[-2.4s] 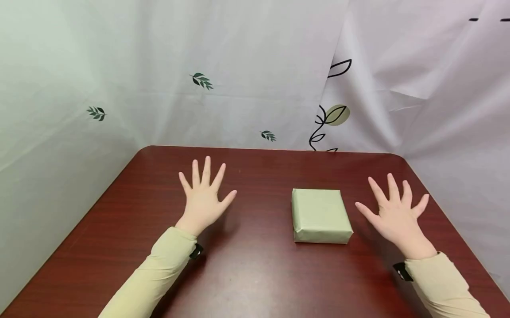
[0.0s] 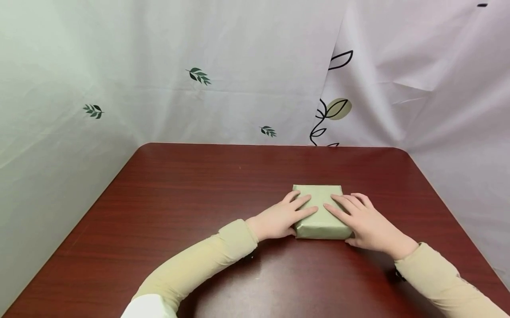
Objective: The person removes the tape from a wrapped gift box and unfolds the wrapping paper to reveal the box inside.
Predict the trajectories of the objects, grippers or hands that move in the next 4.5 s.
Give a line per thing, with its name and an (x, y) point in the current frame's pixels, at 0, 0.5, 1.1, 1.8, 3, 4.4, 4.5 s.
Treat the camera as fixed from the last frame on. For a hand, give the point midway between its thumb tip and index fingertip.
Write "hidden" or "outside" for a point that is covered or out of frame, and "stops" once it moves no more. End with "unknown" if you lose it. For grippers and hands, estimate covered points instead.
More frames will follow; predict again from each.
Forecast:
gift box wrapped in pale green paper: (322, 210) (321, 208) (317, 205) (321, 197) (322, 200) (317, 205) (318, 205)
left hand: (304, 224) (302, 222) (298, 221) (300, 200) (293, 178) (290, 190) (290, 190)
right hand: (336, 226) (337, 225) (336, 218) (344, 201) (343, 187) (335, 192) (338, 191)

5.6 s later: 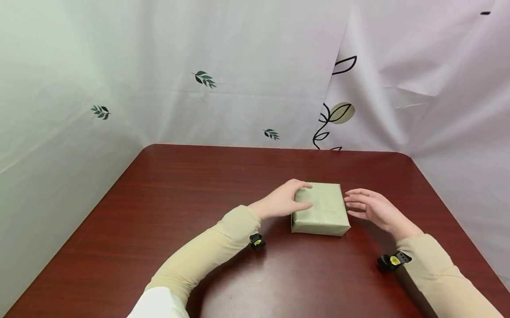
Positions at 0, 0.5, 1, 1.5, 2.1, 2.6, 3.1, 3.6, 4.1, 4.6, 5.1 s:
left hand: (310, 196) (319, 214) (316, 215) (310, 215) (310, 215) unknown
right hand: (349, 196) (340, 202) (338, 204) (338, 203) (342, 207) (343, 207) (346, 209) (350, 208) (354, 210) (369, 222) (368, 217)

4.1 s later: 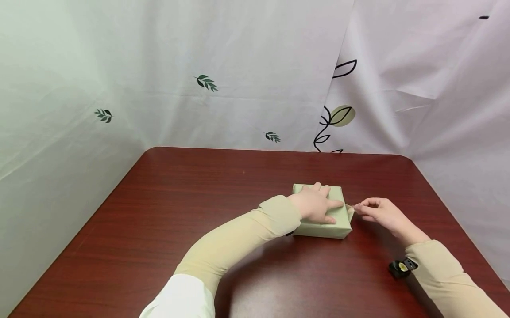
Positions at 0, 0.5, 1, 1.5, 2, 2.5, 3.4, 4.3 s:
left hand: (341, 217) (341, 216) (342, 216) (334, 207) (311, 199) (305, 201) (301, 217) (316, 205)
right hand: (355, 212) (370, 224) (369, 219) (360, 209) (344, 211) (335, 206) (320, 192) (330, 205)

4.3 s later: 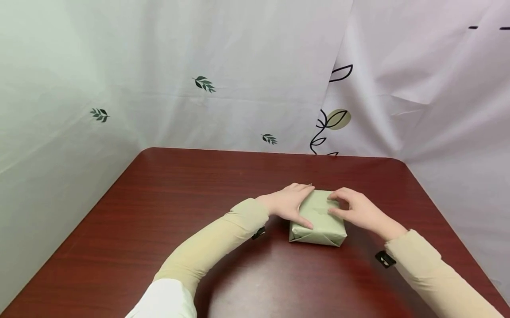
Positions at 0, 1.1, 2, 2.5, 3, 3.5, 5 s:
right hand: (326, 207) (315, 216) (315, 213) (317, 214) (318, 212) (320, 208) (319, 205)

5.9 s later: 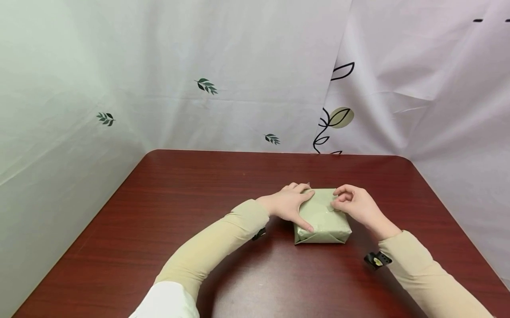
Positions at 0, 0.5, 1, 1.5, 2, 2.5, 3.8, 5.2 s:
gift box wrapped in pale green paper: (322, 216) (322, 216) (322, 216) (322, 217) (322, 216) (322, 216) (314, 215) (313, 209)
right hand: (331, 201) (337, 202) (346, 203) (348, 208) (352, 209) (346, 220) (339, 207) (331, 209)

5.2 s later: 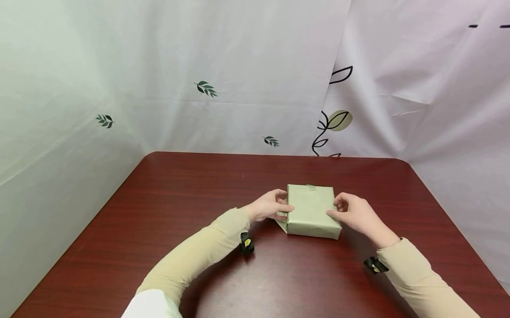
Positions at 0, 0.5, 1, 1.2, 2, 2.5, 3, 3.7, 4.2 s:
right hand: (330, 211) (332, 210) (332, 209) (332, 209) (334, 211) (334, 207) (333, 210) (337, 208) (341, 209)

